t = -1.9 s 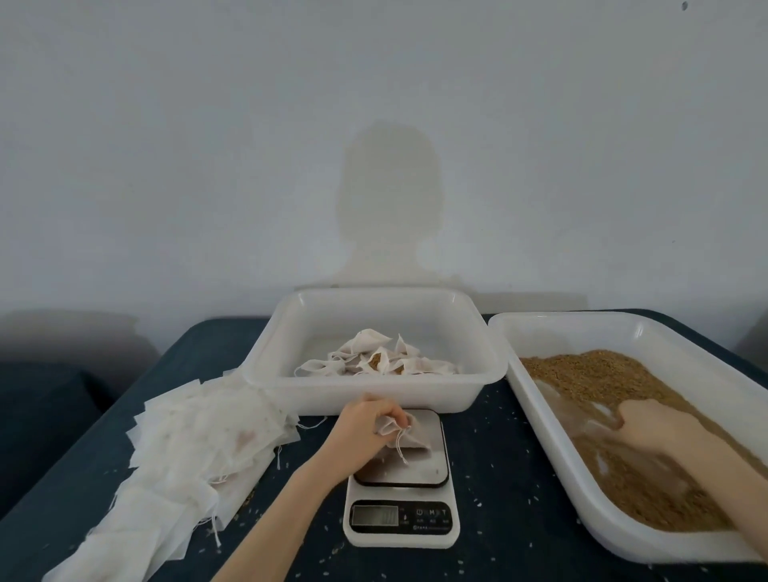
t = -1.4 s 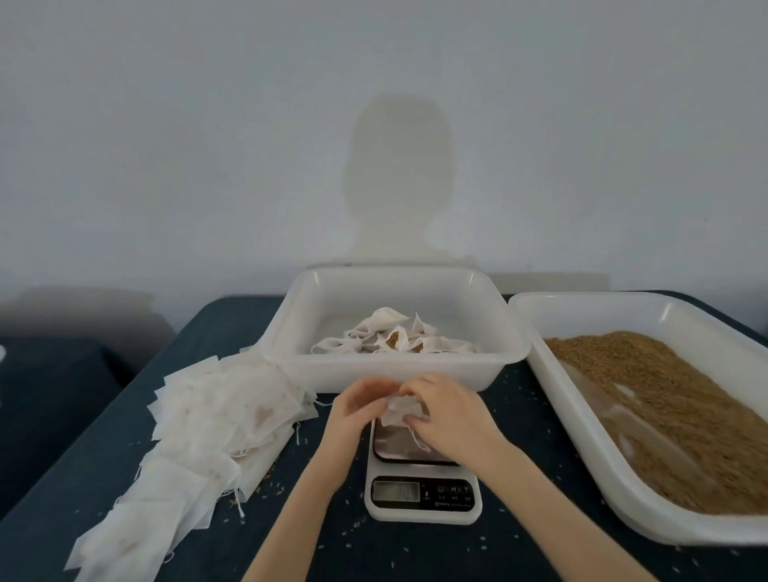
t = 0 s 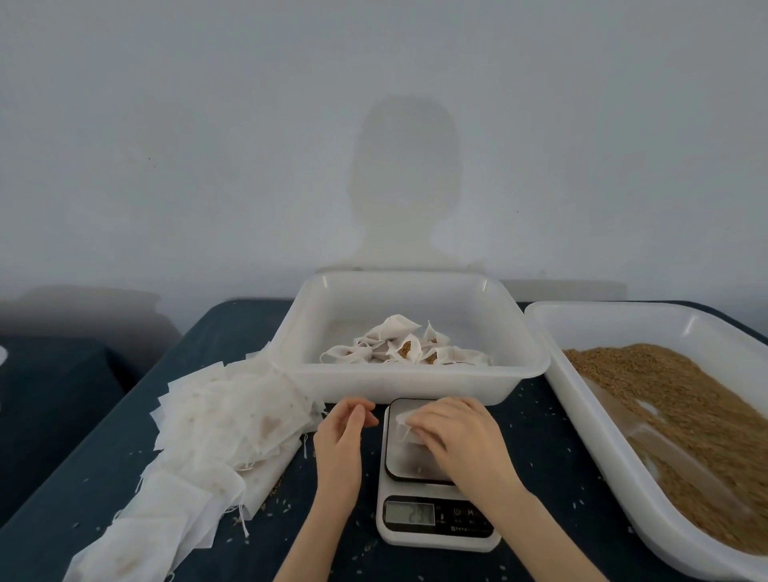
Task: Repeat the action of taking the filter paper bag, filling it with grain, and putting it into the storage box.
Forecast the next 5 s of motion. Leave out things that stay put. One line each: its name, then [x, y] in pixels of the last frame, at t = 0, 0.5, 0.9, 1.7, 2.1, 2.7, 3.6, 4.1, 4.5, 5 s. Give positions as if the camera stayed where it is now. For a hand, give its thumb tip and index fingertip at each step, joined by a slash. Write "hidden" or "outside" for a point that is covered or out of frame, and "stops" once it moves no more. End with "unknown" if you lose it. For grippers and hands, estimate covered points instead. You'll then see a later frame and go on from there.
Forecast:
white filter paper bag: [409, 431] [460, 288] [463, 354] [457, 335] stops
white filter paper bag: hidden hidden hidden [272, 385] [378, 371] [441, 393] [472, 432] [441, 450] [467, 416] [479, 411]
left hand: [358, 410]/[375, 411] [357, 411]/[373, 411] [348, 415]/[357, 410] [267, 386]/[280, 388] [364, 377]/[393, 392] [477, 437]/[436, 336] [472, 383]/[467, 384] [452, 399]/[466, 400] [478, 451]/[476, 376] [508, 440]/[480, 368]
right hand: [414, 448]/[404, 429] [474, 266]/[465, 266] [458, 340]/[456, 337] [352, 417]/[340, 407] [373, 391]/[369, 407] [435, 380]/[445, 388] [468, 383]/[441, 400] [465, 415]/[445, 429] [478, 390]/[455, 396] [487, 411]/[488, 423]

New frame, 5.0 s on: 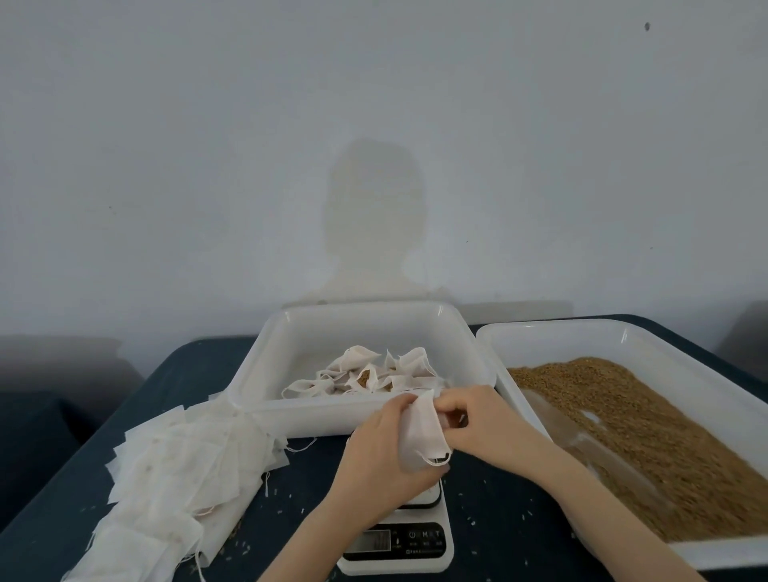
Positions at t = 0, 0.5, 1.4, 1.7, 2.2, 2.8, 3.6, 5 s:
white filter paper bag: [422, 434] [452, 420] [480, 419] [481, 424] [477, 429] [443, 428] [438, 429] [405, 425]
clear plastic scoop: [581, 442] [593, 436] [615, 427] [658, 426] [609, 400] [591, 402] [571, 378] [473, 425]
left hand: [449, 460]/[424, 393] [457, 432]/[460, 412] [478, 432]/[488, 420] [476, 437]/[488, 429] [474, 442]/[488, 432] [443, 444]/[452, 430] [440, 444]/[445, 427] [440, 455]/[430, 399]
right hand: [430, 434]/[427, 445] [475, 401]/[468, 404] [663, 439]/[664, 434] [696, 424]/[711, 427] [624, 411]/[629, 400] [642, 432]/[632, 414] [638, 421]/[630, 392] [539, 431]/[516, 408]

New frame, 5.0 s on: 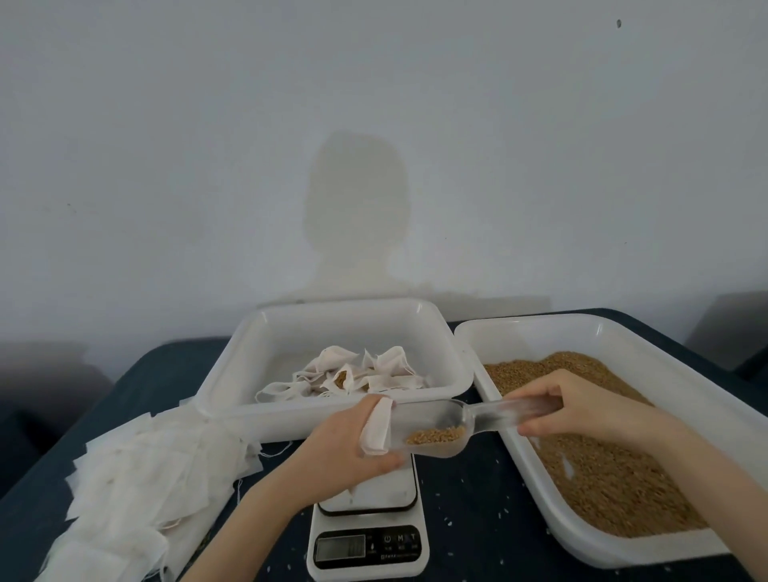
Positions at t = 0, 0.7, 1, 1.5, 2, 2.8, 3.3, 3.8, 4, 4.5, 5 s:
white filter paper bag: [377, 428] [359, 433] [384, 436] [381, 435] [344, 409] [374, 425] [399, 411] [404, 421] [408, 424] [419, 430] [421, 432]
clear plastic scoop: [446, 426] [425, 409] [427, 389] [431, 387] [424, 393] [355, 344] [372, 310] [542, 342] [600, 413] [553, 414] [531, 396]
left hand: [412, 458]/[403, 401] [388, 437]/[374, 381] [415, 438]/[406, 400] [412, 433]/[396, 394] [365, 404]/[350, 361] [404, 430]/[373, 375] [421, 442]/[416, 403] [404, 439]/[413, 416] [404, 443]/[417, 421] [419, 452]/[429, 436] [425, 450]/[432, 425]
right hand: [513, 431]/[490, 407] [490, 409]/[471, 386] [465, 352]/[459, 331] [471, 354]/[459, 333] [490, 424]/[514, 409] [387, 421]/[398, 410] [397, 385]/[409, 372] [565, 374]/[591, 389] [652, 435]/[669, 440] [592, 430]/[600, 431] [552, 409]/[574, 421]

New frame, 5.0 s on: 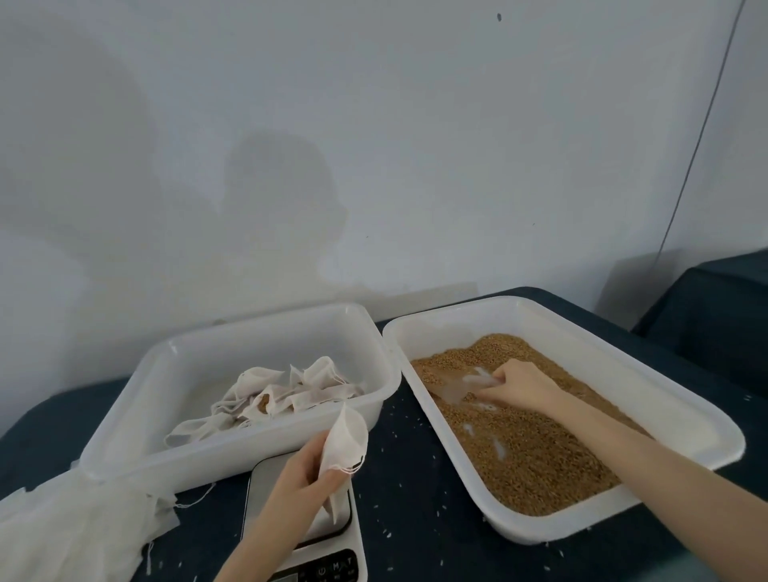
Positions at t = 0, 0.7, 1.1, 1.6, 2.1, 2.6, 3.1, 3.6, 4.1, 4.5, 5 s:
white filter paper bag: [344, 448] [340, 443] [331, 449] [336, 461] [328, 469] [332, 463] [320, 461] [320, 462] [301, 459] [302, 446] [298, 483]
clear plastic scoop: [460, 385] [491, 374] [445, 412] [419, 434] [396, 450] [372, 422] [362, 407] [366, 406] [367, 415] [388, 398] [495, 430]
left hand: [349, 467]/[356, 437] [340, 464]/[352, 440] [335, 471]/[343, 444] [336, 480]/[342, 442] [359, 486]/[345, 437] [363, 472]/[351, 436] [347, 453]/[340, 419] [346, 452]/[341, 422] [313, 430]/[317, 419] [311, 416]/[321, 413] [296, 472]/[304, 475]
right hand: [479, 394]/[499, 402] [547, 406]/[538, 386] [524, 427]/[502, 410] [489, 441]/[472, 430] [461, 445]/[440, 433] [427, 385]/[421, 377] [425, 363]/[419, 359] [434, 367]/[424, 366] [435, 418]/[428, 413] [456, 422]/[458, 423] [538, 444]/[552, 449]

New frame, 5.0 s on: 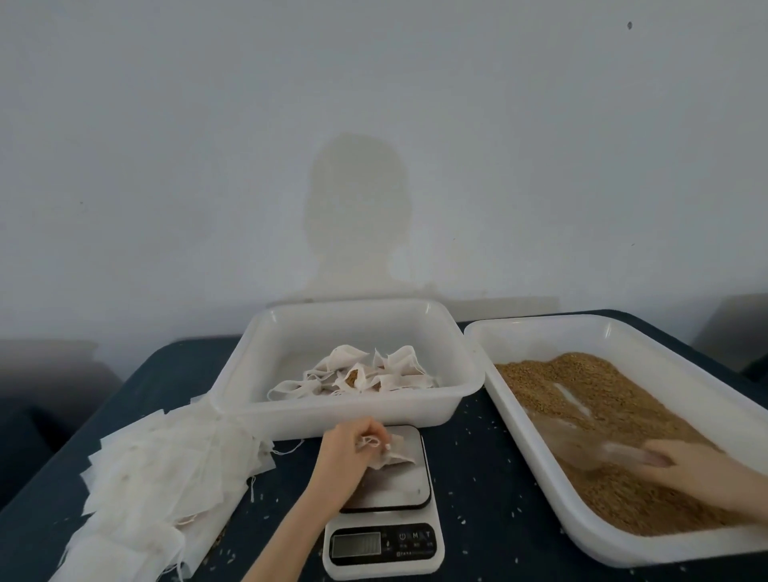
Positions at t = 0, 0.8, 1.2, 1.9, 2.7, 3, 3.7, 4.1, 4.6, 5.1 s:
white filter paper bag: [383, 455] [355, 456] [369, 456] [372, 460] [349, 465] [352, 432] [353, 436] [340, 447] [357, 445] [351, 443]
left hand: [380, 445]/[391, 448] [355, 457]/[351, 427] [339, 439]/[345, 431] [319, 432]/[327, 429] [330, 435]/[340, 431] [388, 476]/[328, 396] [359, 464]/[360, 435] [357, 455]/[352, 429] [365, 462]/[356, 434] [363, 459]/[349, 433]
right hand: [626, 471]/[642, 480] [356, 438]/[349, 426] [387, 429]/[378, 424] [406, 418]/[396, 420] [342, 448]/[359, 450] [357, 417]/[362, 431] [371, 420]/[381, 429] [338, 443]/[353, 451] [512, 364]/[511, 379] [609, 474]/[617, 476]

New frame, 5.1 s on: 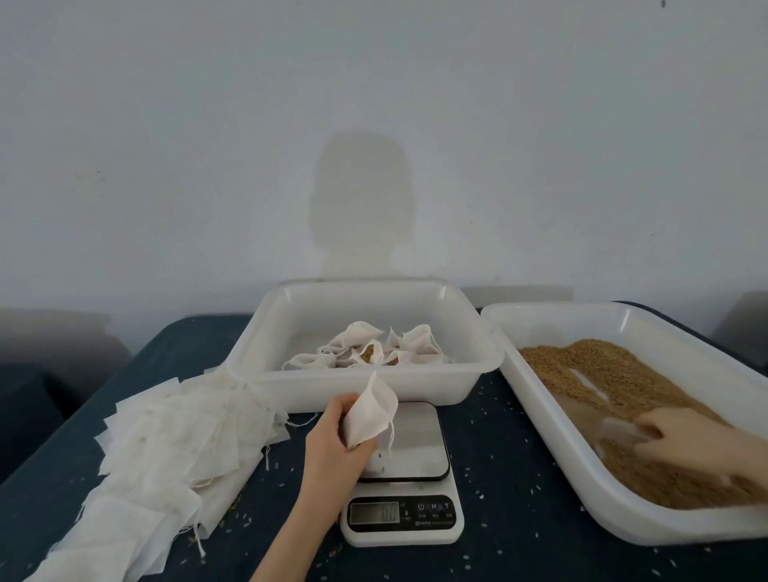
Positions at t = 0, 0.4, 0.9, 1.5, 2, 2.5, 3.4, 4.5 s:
white filter paper bag: [370, 413] [370, 414] [371, 417] [373, 420] [378, 421] [379, 430] [387, 403] [397, 391]
clear plastic scoop: [602, 427] [595, 414] [579, 373] [608, 368] [486, 383] [454, 406] [428, 360] [461, 364]
left hand: [381, 429]/[368, 402] [382, 431]/[369, 405] [380, 435]/[372, 412] [382, 439]/[373, 411] [388, 440]/[380, 413] [387, 450]/[386, 413] [414, 413]/[396, 374] [418, 404]/[410, 373]
right hand: [631, 454]/[640, 456] [659, 445]/[658, 443] [625, 419]/[615, 405] [658, 421]/[646, 394] [554, 412]/[529, 389] [527, 412]/[511, 415] [476, 333]/[448, 315] [515, 353]/[490, 337]

